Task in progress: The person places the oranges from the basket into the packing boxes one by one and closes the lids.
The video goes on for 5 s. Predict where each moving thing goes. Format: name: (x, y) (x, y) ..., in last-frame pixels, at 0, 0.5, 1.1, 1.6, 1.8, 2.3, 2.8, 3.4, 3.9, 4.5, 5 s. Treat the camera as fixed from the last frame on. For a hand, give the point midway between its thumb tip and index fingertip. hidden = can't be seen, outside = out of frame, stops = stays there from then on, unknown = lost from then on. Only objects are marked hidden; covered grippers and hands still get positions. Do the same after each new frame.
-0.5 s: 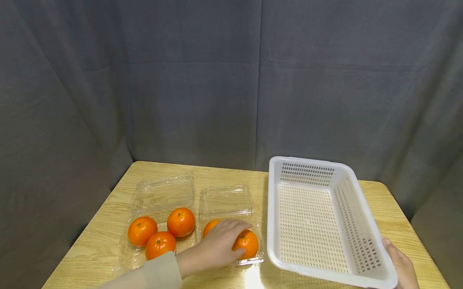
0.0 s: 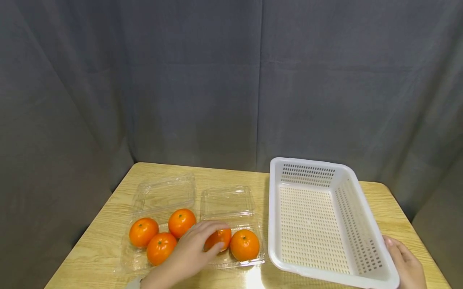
left hand: (228, 229) (170, 233) (123, 231) (130, 240) (133, 241) (133, 240) (132, 240) (133, 242) stops
right hand: (374, 232) (385, 226) (374, 221) (354, 219) (348, 221) (317, 222) (285, 222) (241, 215) (212, 204) (202, 179) (198, 177)

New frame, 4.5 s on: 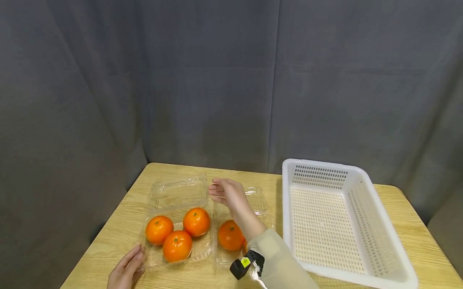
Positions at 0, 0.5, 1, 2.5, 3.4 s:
right hand: (217, 179) (212, 177) (212, 182) (209, 170) (204, 188)

